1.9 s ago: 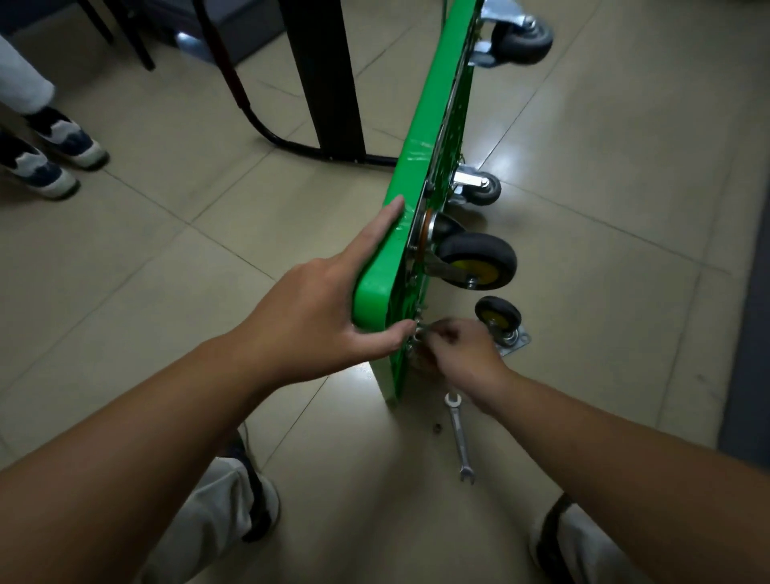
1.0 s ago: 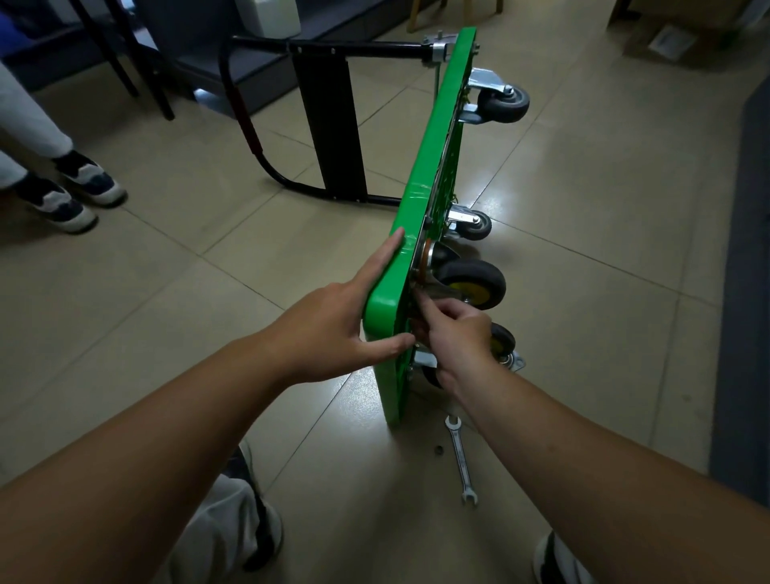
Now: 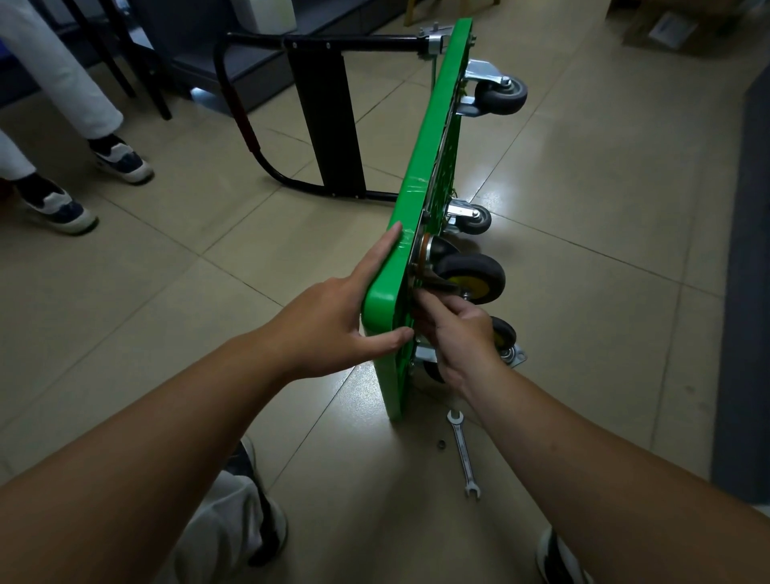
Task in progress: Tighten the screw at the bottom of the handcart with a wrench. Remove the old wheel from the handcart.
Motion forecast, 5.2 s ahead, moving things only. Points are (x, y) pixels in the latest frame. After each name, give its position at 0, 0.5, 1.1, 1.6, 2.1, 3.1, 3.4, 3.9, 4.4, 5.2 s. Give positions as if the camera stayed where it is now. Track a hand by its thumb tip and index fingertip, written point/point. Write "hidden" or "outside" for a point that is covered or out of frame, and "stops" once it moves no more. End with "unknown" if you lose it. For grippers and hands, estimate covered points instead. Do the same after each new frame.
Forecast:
green platform handcart: (422, 207) (423, 207) (424, 207) (423, 207) (415, 203) (409, 208) (410, 207) (418, 206) (419, 210) (380, 221)
silver open-end wrench: (464, 454) (464, 454) (464, 454) (464, 454) (464, 454) (464, 454) (464, 454) (464, 474) (469, 459) (485, 246)
small metal nut: hidden hidden hidden hidden (436, 347) (430, 438) stops
left hand: (410, 335)/(394, 219) (411, 335)/(395, 218) (410, 334)/(396, 218) (411, 335)/(396, 217) (396, 338)/(390, 216) (410, 331)/(393, 225) (412, 328)/(393, 224) (410, 318)/(396, 214) (398, 321)/(396, 215) (299, 353)/(314, 249)
right hand: (419, 294)/(416, 294) (416, 296)/(413, 300) (418, 287)/(415, 300) (419, 296)/(419, 295) (436, 357)/(440, 348) (432, 439)/(436, 440) (436, 432)/(444, 428) (460, 463)/(468, 460) (468, 453)/(473, 449) (485, 245)/(478, 239)

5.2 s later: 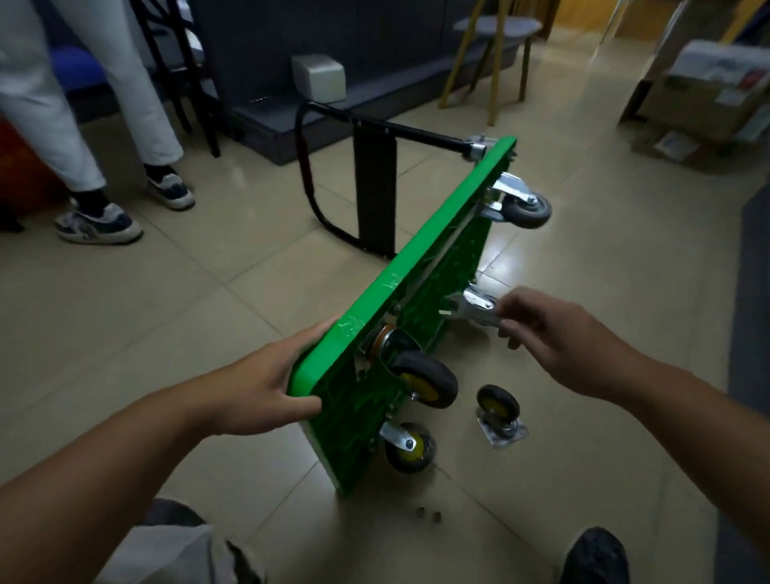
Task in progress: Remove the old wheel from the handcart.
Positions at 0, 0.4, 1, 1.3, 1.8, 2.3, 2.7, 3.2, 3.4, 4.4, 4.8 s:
green platform handcart: (415, 295) (373, 288) (366, 279) (362, 281) (368, 283) stops
silver open-end wrench: (496, 319) (411, 328) (391, 328) (384, 334) (377, 336) (365, 345) (365, 335) (358, 334) (356, 334) (366, 301) (436, 317)
left hand: (326, 404)/(354, 310) (197, 374)/(250, 309) (281, 302)/(293, 259) (278, 299)/(293, 258) (276, 297)/(289, 256) (278, 299)/(289, 260) (280, 293)/(292, 259) (274, 296)/(284, 265) (272, 293)/(281, 265) (278, 294)/(286, 263) (279, 294)/(290, 263)
right hand: (503, 328)/(498, 322) (403, 321)/(399, 317) (370, 318)/(365, 314) (360, 323)/(355, 316) (357, 324)/(353, 320) (344, 328)/(347, 327) (346, 319)/(347, 324) (339, 321)/(352, 329) (336, 319)/(351, 330) (341, 294)/(371, 285) (407, 302)/(422, 326)

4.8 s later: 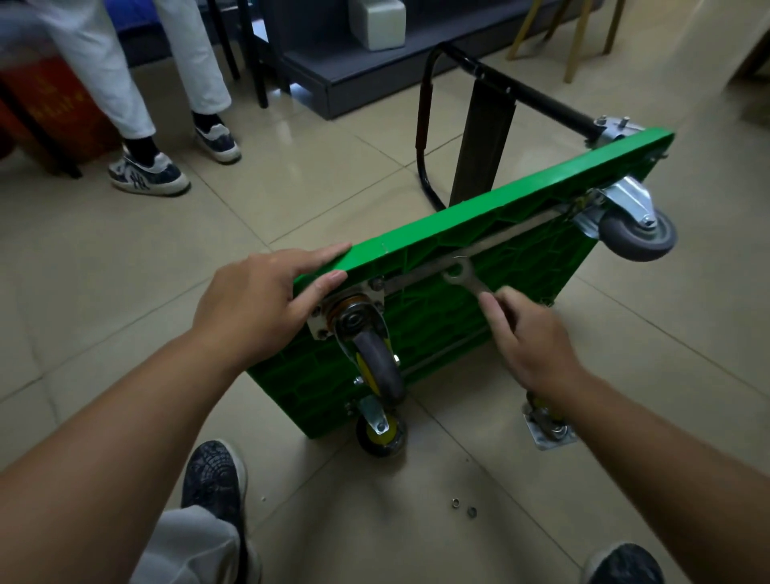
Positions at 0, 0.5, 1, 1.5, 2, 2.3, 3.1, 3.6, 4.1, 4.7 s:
silver open-end wrench: (491, 301) (401, 323) (401, 315) (392, 319) (415, 299) (426, 286) (476, 248) (409, 319) (397, 318) (434, 263)
right hand: (484, 294)/(496, 322) (398, 318)/(401, 348) (392, 304)/(388, 324) (380, 306)/(377, 331) (403, 292)/(415, 312) (411, 289)/(442, 306) (466, 240)/(479, 270) (402, 311)/(403, 335) (388, 305)/(385, 326) (405, 270)/(449, 255)

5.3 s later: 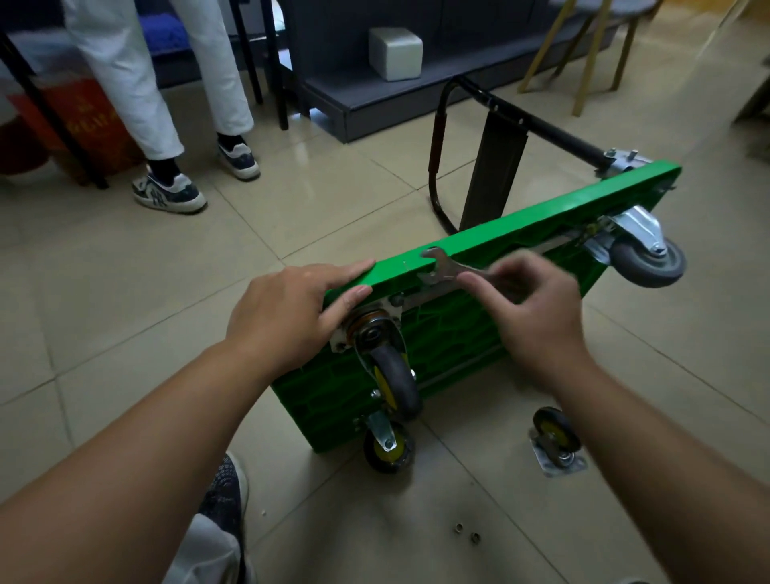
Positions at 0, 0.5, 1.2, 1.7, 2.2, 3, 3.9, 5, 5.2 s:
silver open-end wrench: (479, 273) (421, 334) (411, 336) (444, 275) (446, 258) (415, 329) (429, 269) (430, 321) (447, 291)
right hand: (463, 275)/(485, 284) (414, 324)/(418, 342) (405, 324)/(408, 345) (422, 283)/(462, 263) (421, 276)/(461, 242) (407, 316)/(413, 330) (420, 271)/(444, 235) (413, 310)/(434, 321) (422, 296)/(460, 289)

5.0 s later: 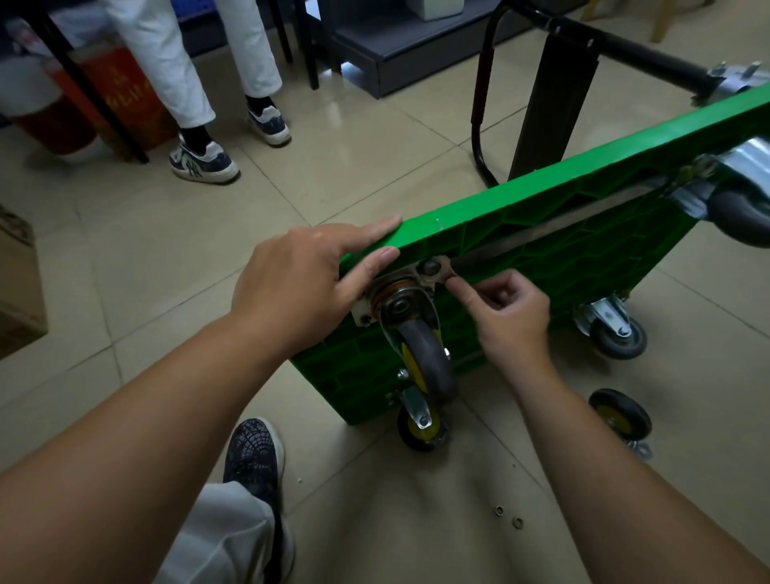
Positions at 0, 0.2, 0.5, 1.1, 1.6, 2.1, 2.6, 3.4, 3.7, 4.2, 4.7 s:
silver open-end wrench: (472, 293) (493, 256) (479, 233) (478, 319) (450, 307) (492, 238) (569, 245) (452, 306) (463, 295) (475, 233) (518, 287)
left hand: (392, 249)/(401, 211) (393, 250)/(404, 211) (394, 251)/(406, 209) (393, 247)/(406, 207) (398, 267)/(402, 207) (392, 273)/(401, 206) stops
right hand: (451, 280)/(477, 293) (462, 263)/(509, 254) (459, 248)/(500, 206) (470, 311)/(483, 327) (438, 292)/(442, 315) (465, 251)/(515, 217) (555, 234)/(578, 249) (439, 290)/(444, 311) (443, 287)/(458, 298) (449, 248)/(488, 200) (506, 278)/(516, 297)

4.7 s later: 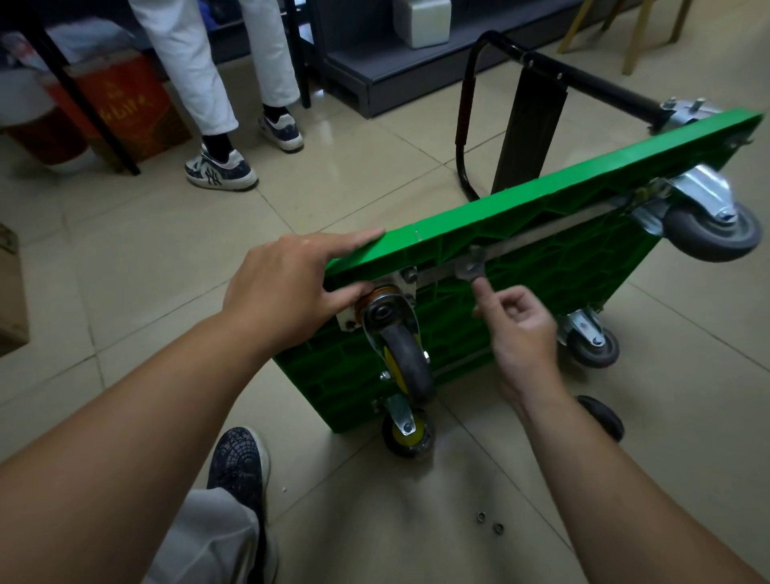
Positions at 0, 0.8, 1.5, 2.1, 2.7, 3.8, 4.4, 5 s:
silver open-end wrench: (488, 295) (467, 271) (481, 284) (449, 302) (498, 246) (463, 246) (457, 302) (430, 312)
right hand: (477, 286)/(488, 305) (439, 275)/(483, 269) (463, 278)/(498, 289) (430, 294)/(453, 309) (473, 253)/(520, 237) (433, 266)/(479, 227) (444, 294)/(461, 312) (418, 297)/(424, 317)

